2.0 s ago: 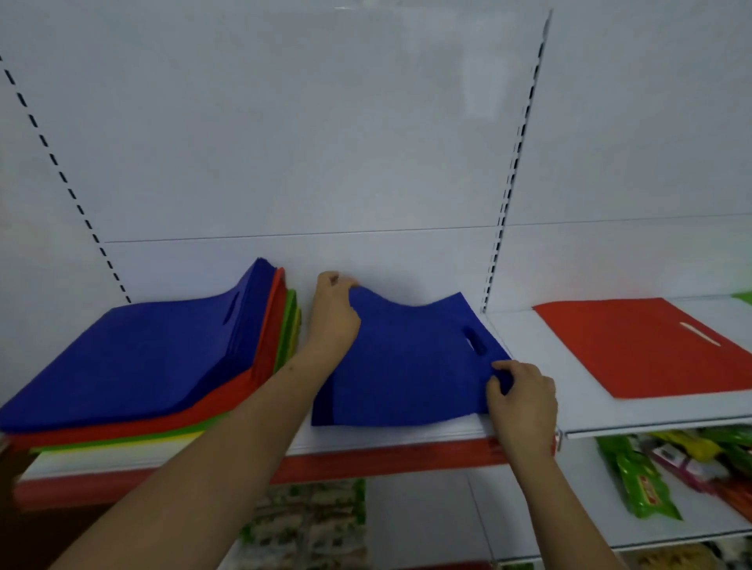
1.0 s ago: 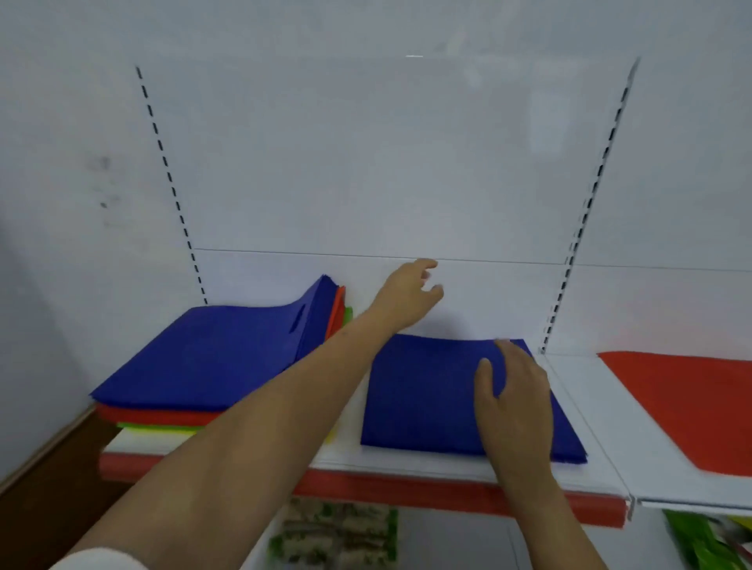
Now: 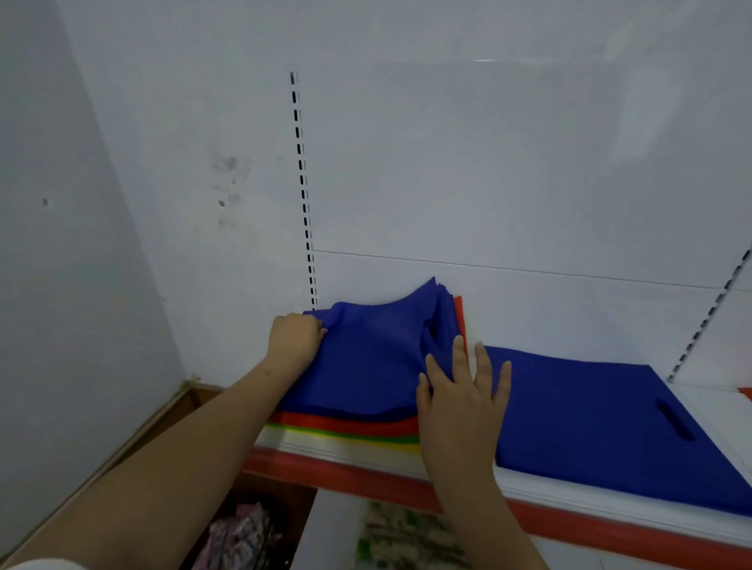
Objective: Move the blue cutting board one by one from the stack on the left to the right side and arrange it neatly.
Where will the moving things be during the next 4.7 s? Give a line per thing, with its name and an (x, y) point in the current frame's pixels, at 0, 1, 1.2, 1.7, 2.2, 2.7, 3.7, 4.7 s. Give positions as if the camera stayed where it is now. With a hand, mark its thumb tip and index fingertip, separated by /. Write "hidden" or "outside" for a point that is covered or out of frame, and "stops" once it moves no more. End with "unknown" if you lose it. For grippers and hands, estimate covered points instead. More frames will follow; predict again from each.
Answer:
blue non-woven bag: (362, 355) (585, 390) (587, 416) (577, 415) (599, 421) (599, 421) (599, 421) hidden
blue non-woven bag: hidden (370, 369) (370, 369) (370, 369) (370, 369) (370, 369) (343, 361) (619, 422)
left hand: (322, 320)/(317, 333) (534, 334)/(546, 313) (538, 397)/(517, 351) (517, 397)/(498, 384) (545, 246)/(554, 232) (331, 321)/(322, 301) (314, 326)/(322, 324) (545, 360)/(562, 348)
right hand: (425, 375)/(433, 362) (721, 447)/(715, 420) (714, 478)/(723, 456) (694, 466)/(711, 442) (589, 391)/(602, 352) (421, 382)/(442, 358) (418, 389)/(426, 373) (740, 474)/outside

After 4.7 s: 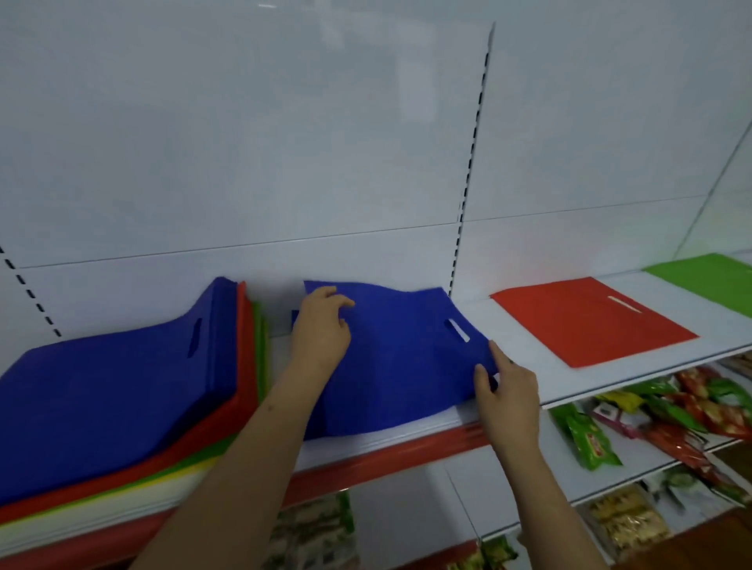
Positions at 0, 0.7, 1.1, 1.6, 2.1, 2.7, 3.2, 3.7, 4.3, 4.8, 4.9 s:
blue non-woven bag: (106, 400) (106, 400) (106, 400) (106, 400) (98, 391) (185, 310) (399, 347) (394, 366) stops
left hand: (334, 322)/(348, 306) (326, 356)/(311, 356) (314, 237)/(306, 220) (77, 361)/(51, 347) (63, 369)/(53, 369) (142, 237)/(148, 265) (340, 307)/(334, 317) (332, 366)/(315, 352) (298, 253)/(290, 229) (66, 355)/(51, 344) (69, 367)/(53, 366)
right hand: (477, 366)/(488, 343) (458, 366)/(475, 367) (357, 332)/(381, 289) (172, 393)/(215, 346) (198, 400)/(207, 374) (323, 319)/(313, 304) (494, 346)/(483, 334) (483, 359)/(478, 372) (359, 330)/(365, 304) (169, 405)/(211, 365) (186, 404)/(221, 367)

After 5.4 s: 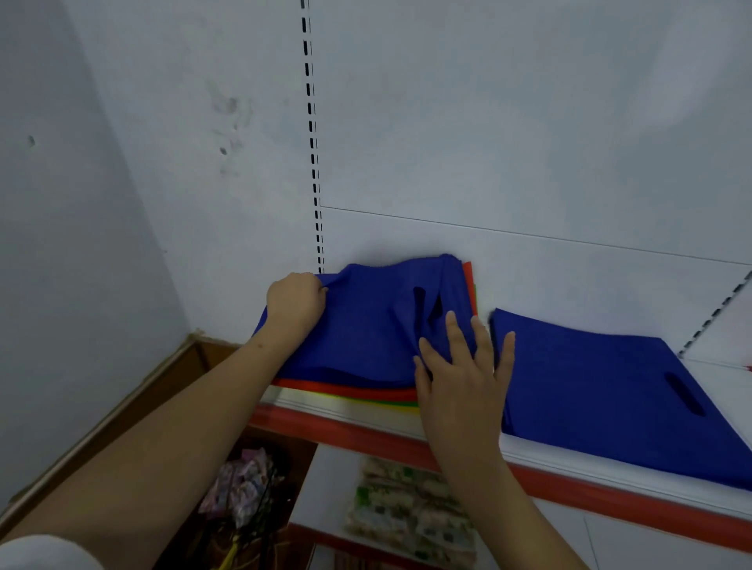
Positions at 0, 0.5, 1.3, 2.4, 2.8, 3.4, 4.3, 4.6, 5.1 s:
blue non-woven bag: (358, 323) (505, 292) (616, 394) (625, 394) (625, 394) (625, 394) hidden hidden hidden
blue non-woven bag: hidden (301, 316) (301, 316) (301, 316) (353, 327) (385, 294) (597, 394) (596, 392) (669, 413)
left hand: (316, 285)/(311, 306) (452, 221)/(442, 247) (540, 368)/(511, 347) (342, 272)/(330, 258) (327, 291)/(320, 288) (345, 245)/(350, 257) (526, 361)/(498, 339) (526, 363)/(504, 355) (588, 265)/(590, 271)
right hand: (425, 357)/(428, 342) (624, 347)/(618, 324) (727, 459)/(743, 433) (422, 362)/(448, 330) (437, 357)/(442, 341) (489, 319)/(485, 294) (729, 456)/(740, 434) (713, 442)/(721, 430) (655, 364)/(671, 338)

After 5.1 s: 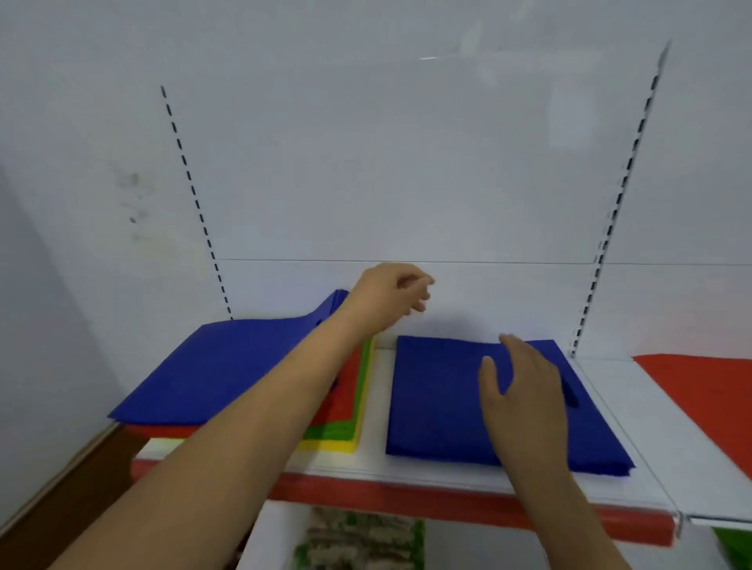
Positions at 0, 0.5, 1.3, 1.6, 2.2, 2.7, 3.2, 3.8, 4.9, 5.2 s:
blue non-woven bag: (229, 367) (229, 367) (299, 316) (426, 348) (489, 403) (483, 401) (483, 401) (483, 401) hidden hidden
blue non-woven bag: hidden hidden (242, 368) (242, 368) (242, 368) (242, 368) (242, 368) (240, 360) (484, 401) (483, 400)
left hand: (423, 280)/(430, 286) (229, 341)/(222, 327) (275, 267)/(280, 286) (398, 275)/(388, 294) (434, 376)/(411, 361) (455, 319)/(441, 288) (233, 314)/(236, 307) (216, 335)/(217, 351) (426, 370)/(418, 363) (427, 370)/(416, 369)
right hand: (485, 361)/(504, 336) (290, 404)/(320, 371) (373, 330)/(383, 307) (536, 367)/(535, 351) (594, 438)/(597, 427) (514, 363)/(544, 339) (278, 395)/(314, 357) (292, 387)/(310, 374) (585, 447)/(596, 423) (582, 437)/(594, 419)

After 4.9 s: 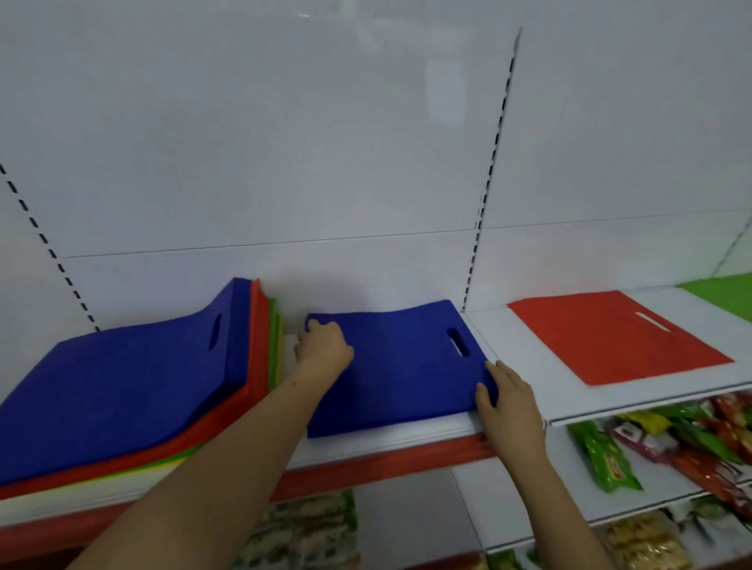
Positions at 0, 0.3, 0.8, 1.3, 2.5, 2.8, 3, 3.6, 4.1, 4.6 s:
blue non-woven bag: (397, 367) (396, 366) (378, 382) (378, 382) (378, 382) hidden hidden hidden hidden hidden
blue non-woven bag: (123, 388) (123, 388) (123, 388) (145, 376) (394, 320) (396, 366) (393, 364) (425, 360) stops
left hand: (340, 347)/(332, 342) (342, 347)/(330, 348) (216, 240)/(230, 235) (96, 353)/(89, 367) (339, 265)/(340, 275) (345, 348)/(326, 331) (347, 340)/(331, 333) (281, 231)/(291, 232) (85, 367)/(67, 368) (60, 376)/(66, 401)
right hand: (480, 388)/(486, 366) (477, 380)/(485, 363) (238, 354)/(252, 323) (209, 390)/(237, 358) (482, 336)/(488, 318) (481, 382)/(488, 358) (478, 379)/(487, 360) (317, 315)/(325, 285) (209, 393)/(231, 358) (209, 391)/(210, 375)

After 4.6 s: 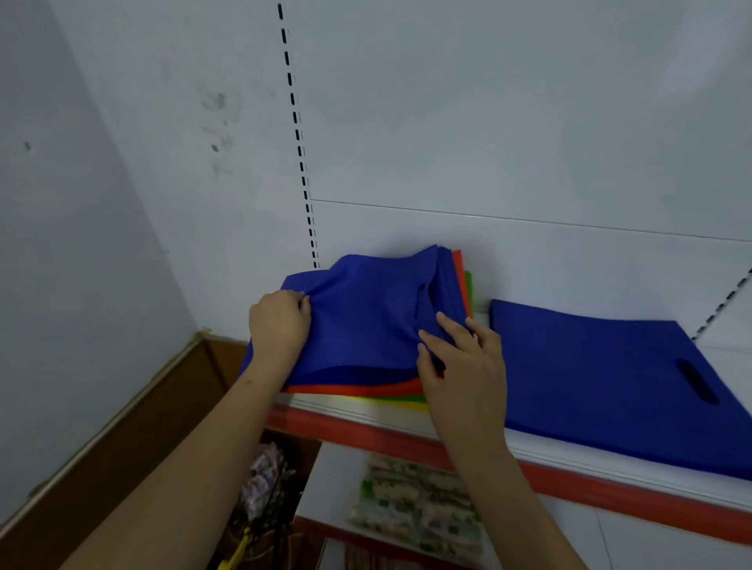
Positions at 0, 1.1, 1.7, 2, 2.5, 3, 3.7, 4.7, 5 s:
blue non-woven bag: (358, 317) (618, 378) (617, 386) (617, 386) (617, 386) (617, 386) (617, 386) hidden hidden
blue non-woven bag: hidden (354, 326) (354, 326) (354, 326) (354, 326) (349, 316) (594, 326) (607, 385) (624, 387)
left hand: (301, 297)/(300, 318) (516, 356)/(518, 326) (565, 318)/(555, 290) (512, 235)/(527, 219) (320, 287)/(311, 290) (307, 272)/(306, 289) (522, 241)/(525, 260) (550, 347)/(535, 331) (573, 249)/(568, 236)
right hand: (424, 349)/(425, 334) (735, 442)/outside (734, 421)/outside (555, 358)/(586, 320) (416, 348)/(444, 321) (418, 341)/(425, 323) (703, 387)/(723, 366) (726, 422)/outside (612, 336)/(648, 309)

